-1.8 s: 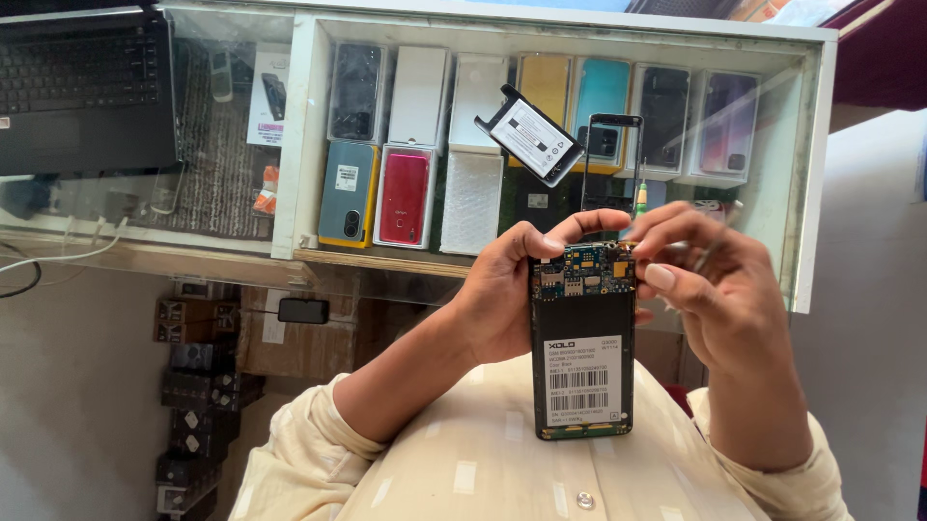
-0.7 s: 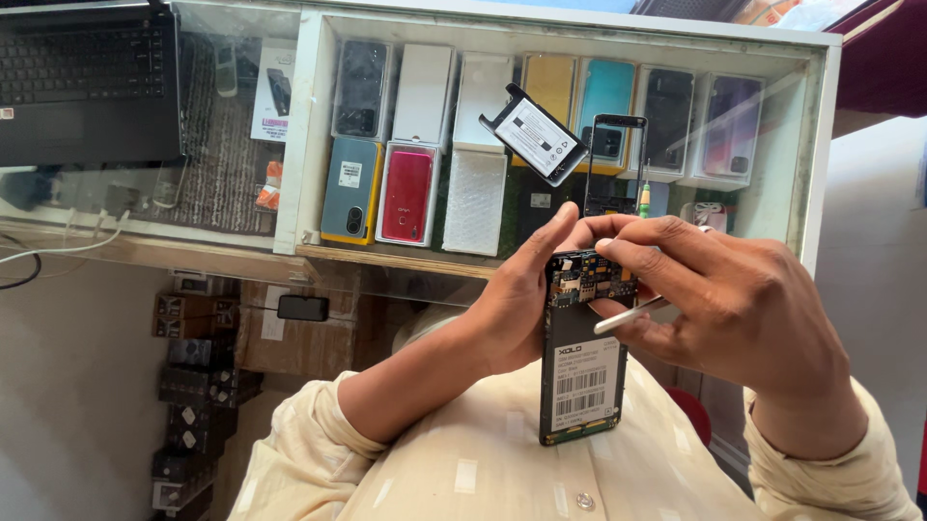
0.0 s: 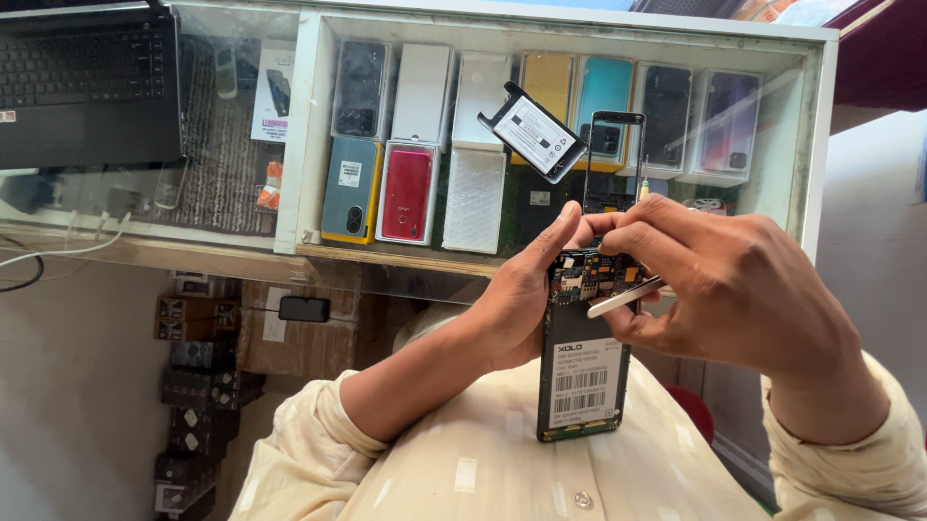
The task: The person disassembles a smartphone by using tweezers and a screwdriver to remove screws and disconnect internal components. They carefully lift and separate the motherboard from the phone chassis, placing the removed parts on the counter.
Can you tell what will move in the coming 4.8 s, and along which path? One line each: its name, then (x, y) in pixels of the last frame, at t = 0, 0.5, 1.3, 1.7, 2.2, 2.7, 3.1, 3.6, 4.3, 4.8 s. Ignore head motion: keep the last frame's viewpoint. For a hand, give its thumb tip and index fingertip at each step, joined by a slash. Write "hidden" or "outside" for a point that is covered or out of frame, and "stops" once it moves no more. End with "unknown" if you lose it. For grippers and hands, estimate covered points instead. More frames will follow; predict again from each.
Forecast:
black XOLO smartphone chassis: (584, 344) (576, 335) (573, 336) (573, 338) (571, 333) (566, 329) (566, 330) (570, 324) (576, 304) (567, 296)
blue phone motherboard: (594, 276) (574, 261) (578, 268) (579, 269) (575, 265) (575, 261) (573, 257) (565, 248) (563, 233) (557, 222)
metal tweezers: (632, 295) (760, 251) (701, 255) (700, 256) (699, 258) (698, 255) (688, 249) (619, 267) (614, 218) (623, 226)
left hand: (567, 200)/(641, 217) (557, 213)/(618, 215) (561, 225)/(623, 221) (563, 234)/(622, 229) (555, 224)/(621, 223) (540, 221)/(619, 216) (538, 219)/(613, 216) (535, 210)/(596, 211) (514, 190)/(605, 209) (518, 176)/(574, 189)
right hand: (617, 299)/(614, 248) (672, 225)/(674, 224) (667, 250)/(645, 259) (654, 255)/(643, 261) (653, 255)/(638, 255) (652, 258)/(639, 252) (640, 247)/(631, 243) (580, 276)/(585, 219) (577, 246)/(571, 207) (582, 235)/(589, 203)

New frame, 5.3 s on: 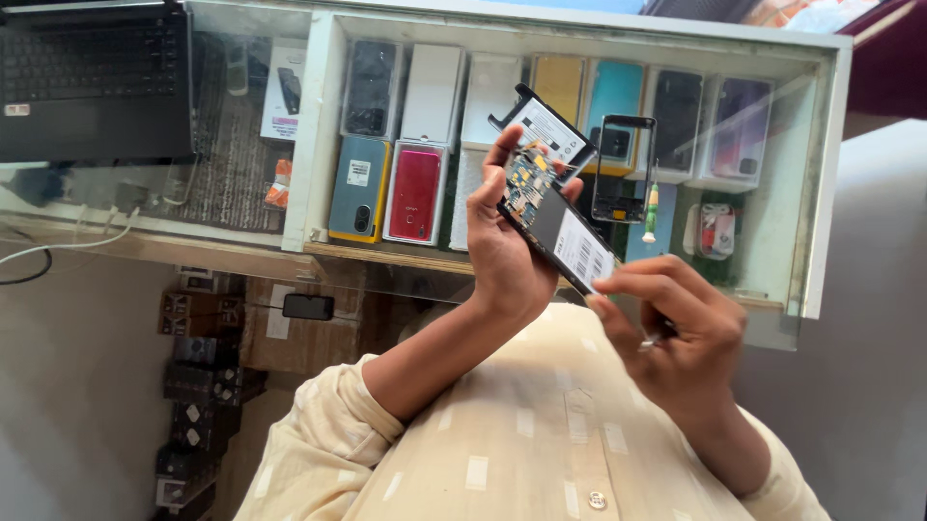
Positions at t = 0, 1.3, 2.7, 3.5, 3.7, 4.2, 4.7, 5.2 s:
black XOLO smartphone chassis: (561, 229) (581, 243) (585, 232) (579, 222) (581, 221) (578, 219) (576, 219) (606, 236)
blue phone motherboard: (529, 184) (545, 301) (548, 275) (546, 258) (548, 256) (551, 262) (550, 264) (585, 285)
metal tweezers: (649, 343) (656, 400) (629, 364) (646, 366) (649, 370) (636, 369) (624, 356) (638, 367)
left hand: (494, 167)/(515, 127) (545, 380)/(502, 290) (535, 346)/(515, 245) (532, 326)/(518, 229) (539, 324)/(519, 227) (548, 334)/(526, 235) (550, 328)/(520, 236) (574, 362)/(559, 264)
right hand: (596, 295)/(606, 283) (578, 325)/(603, 314) (579, 287)/(604, 292) (589, 279)/(603, 277) (590, 279)/(604, 276) (585, 277)/(606, 280) (588, 276)/(604, 277) (595, 289)/(621, 291)

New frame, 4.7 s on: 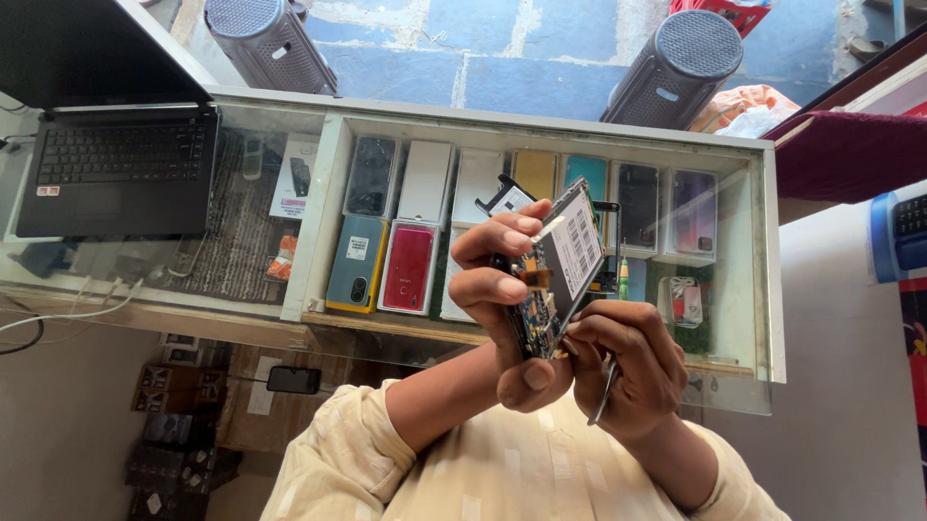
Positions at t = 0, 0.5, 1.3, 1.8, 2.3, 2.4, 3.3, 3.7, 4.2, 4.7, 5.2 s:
black XOLO smartphone chassis: (556, 271) (580, 283) (586, 277) (578, 280) (583, 280) (586, 282) (573, 272) (582, 270) (571, 271) (561, 359) (556, 356)
blue phone motherboard: (537, 307) (566, 322) (557, 303) (549, 305) (552, 302) (554, 302) (551, 294) (553, 280) (548, 249) (571, 301) (578, 301)
metal tweezers: (604, 391) (617, 401) (636, 400) (641, 412) (633, 399) (631, 399) (640, 403) (645, 373) (648, 328) (607, 317) (612, 317)
left hand: (539, 360)/(512, 285) (560, 388)/(544, 305) (543, 353)/(539, 268) (542, 357)/(533, 272) (543, 347)/(539, 267) (544, 348)/(541, 268) (543, 338)/(536, 258) (541, 320)/(545, 233) (521, 265)/(539, 190) (553, 271)/(600, 269) (552, 253)/(591, 270)
right hand: (569, 322)/(582, 322) (576, 333)/(598, 334) (580, 334)/(603, 332) (577, 333)/(593, 333) (576, 336)/(592, 335) (574, 335)/(592, 336) (574, 325)/(587, 324) (570, 331)/(585, 322) (580, 322)/(575, 316) (568, 337)/(576, 275) (577, 320)/(581, 273)

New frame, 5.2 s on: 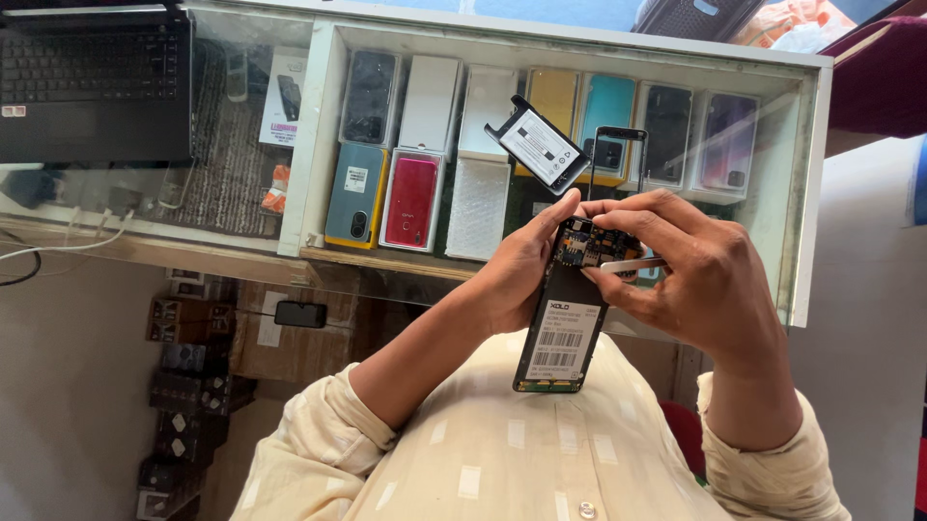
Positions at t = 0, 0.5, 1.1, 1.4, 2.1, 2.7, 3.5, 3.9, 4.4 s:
black XOLO smartphone chassis: (568, 305) (564, 306) (566, 305) (566, 306) (568, 308) (570, 309) (574, 309) (578, 312) (588, 318)
blue phone motherboard: (597, 246) (595, 254) (598, 258) (599, 260) (604, 271) (607, 263) (605, 274) (614, 274) (634, 274)
metal tweezers: (634, 265) (626, 297) (631, 310) (632, 312) (627, 326) (647, 313) (649, 311) (684, 307) (715, 291)
left hand: (569, 192)/(612, 212) (567, 186)/(623, 210) (571, 190)/(629, 216) (574, 192)/(629, 217) (575, 192)/(628, 217) (582, 194)/(635, 220) (583, 193)/(636, 223) (593, 196)/(649, 225) (615, 198)/(667, 223)
right hand: (594, 267)/(602, 215) (581, 275)/(612, 231) (580, 272)/(616, 230) (580, 275)/(618, 232) (581, 282)/(624, 245) (586, 277)/(624, 232) (582, 278)/(622, 253) (598, 287)/(624, 261) (620, 288)/(642, 260)

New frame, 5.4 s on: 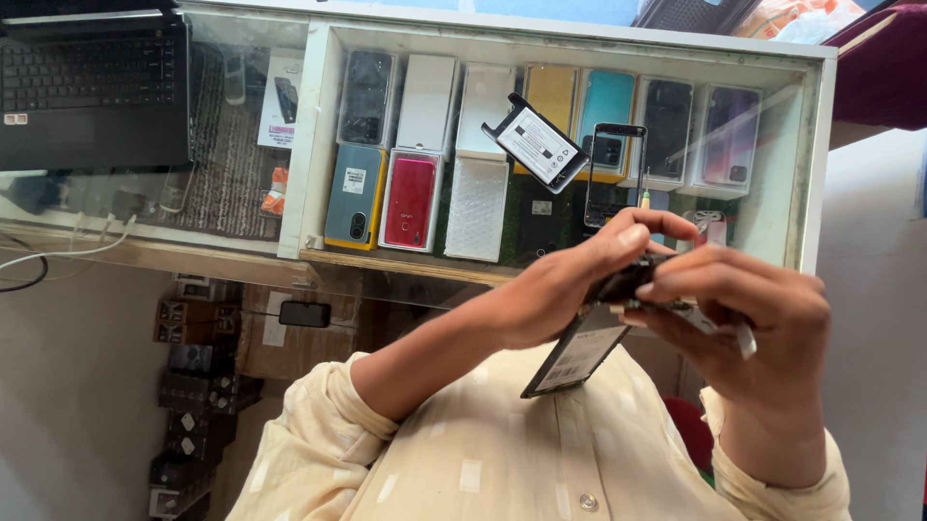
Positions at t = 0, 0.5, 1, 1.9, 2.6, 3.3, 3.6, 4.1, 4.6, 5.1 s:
black XOLO smartphone chassis: (597, 327) (663, 293) (659, 293) (610, 314) (600, 315) (599, 324) (599, 325) (600, 325) (603, 326) (610, 327)
blue phone motherboard: (645, 298) (640, 354) (646, 359) (627, 328) (625, 331) (619, 321) (617, 325) (617, 328) (614, 332) (649, 340)
metal tweezers: (743, 336) (736, 420) (722, 416) (705, 392) (675, 394) (685, 381) (686, 394) (680, 402) (674, 411) (705, 406)
left hand: (636, 229)/(683, 237) (642, 291)/(683, 244) (627, 310)/(678, 247) (604, 245)/(670, 238) (608, 240)/(665, 233) (617, 238)/(664, 230) (622, 237)/(668, 230) (622, 242)/(677, 257) (624, 246)/(677, 245) (631, 260)/(691, 253)
right hand: (628, 306)/(651, 286) (637, 347)/(671, 333) (639, 351)/(692, 329) (614, 329)/(659, 304) (592, 329)/(629, 308) (613, 320)/(633, 303) (620, 318)/(634, 307) (628, 322)/(636, 313) (626, 331)/(630, 320) (636, 364)/(629, 364)

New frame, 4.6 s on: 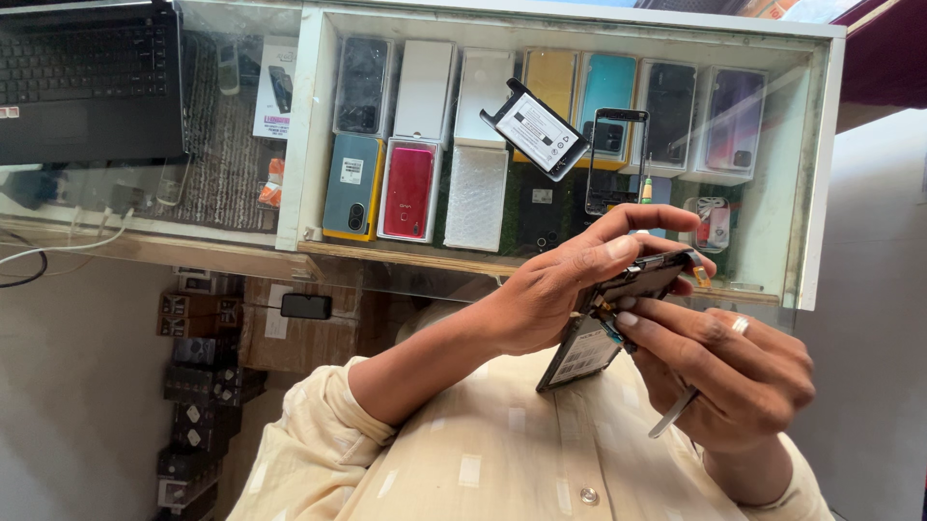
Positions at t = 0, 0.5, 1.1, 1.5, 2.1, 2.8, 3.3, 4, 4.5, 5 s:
black XOLO smartphone chassis: (604, 321) (612, 322) (611, 317) (609, 304) (603, 308) (604, 304) (594, 298) (612, 310) (617, 308) (623, 308)
blue phone motherboard: (616, 327) (652, 334) (641, 324) (616, 292) (622, 238) (619, 232) (614, 234) (612, 305) (624, 324) (606, 326)
metal tweezers: (678, 408) (710, 402) (700, 387) (695, 373) (694, 280) (694, 195) (703, 224) (692, 397) (740, 399) (709, 391)
left hand: (625, 239)/(681, 236) (633, 254)/(696, 244) (564, 256)/(690, 238) (591, 343)/(648, 256) (581, 296)/(637, 247) (568, 280)/(631, 242) (566, 231)/(634, 243) (585, 311)/(640, 283) (597, 343)/(649, 291) (590, 368)/(628, 308)
right hand: (629, 326)/(633, 315) (639, 359)/(631, 360) (640, 337)/(621, 337) (644, 294)/(660, 283) (650, 215)/(654, 197) (632, 203)/(631, 194) (638, 212)/(632, 200) (631, 315)/(638, 315) (657, 370)/(672, 330) (628, 350)/(632, 343)

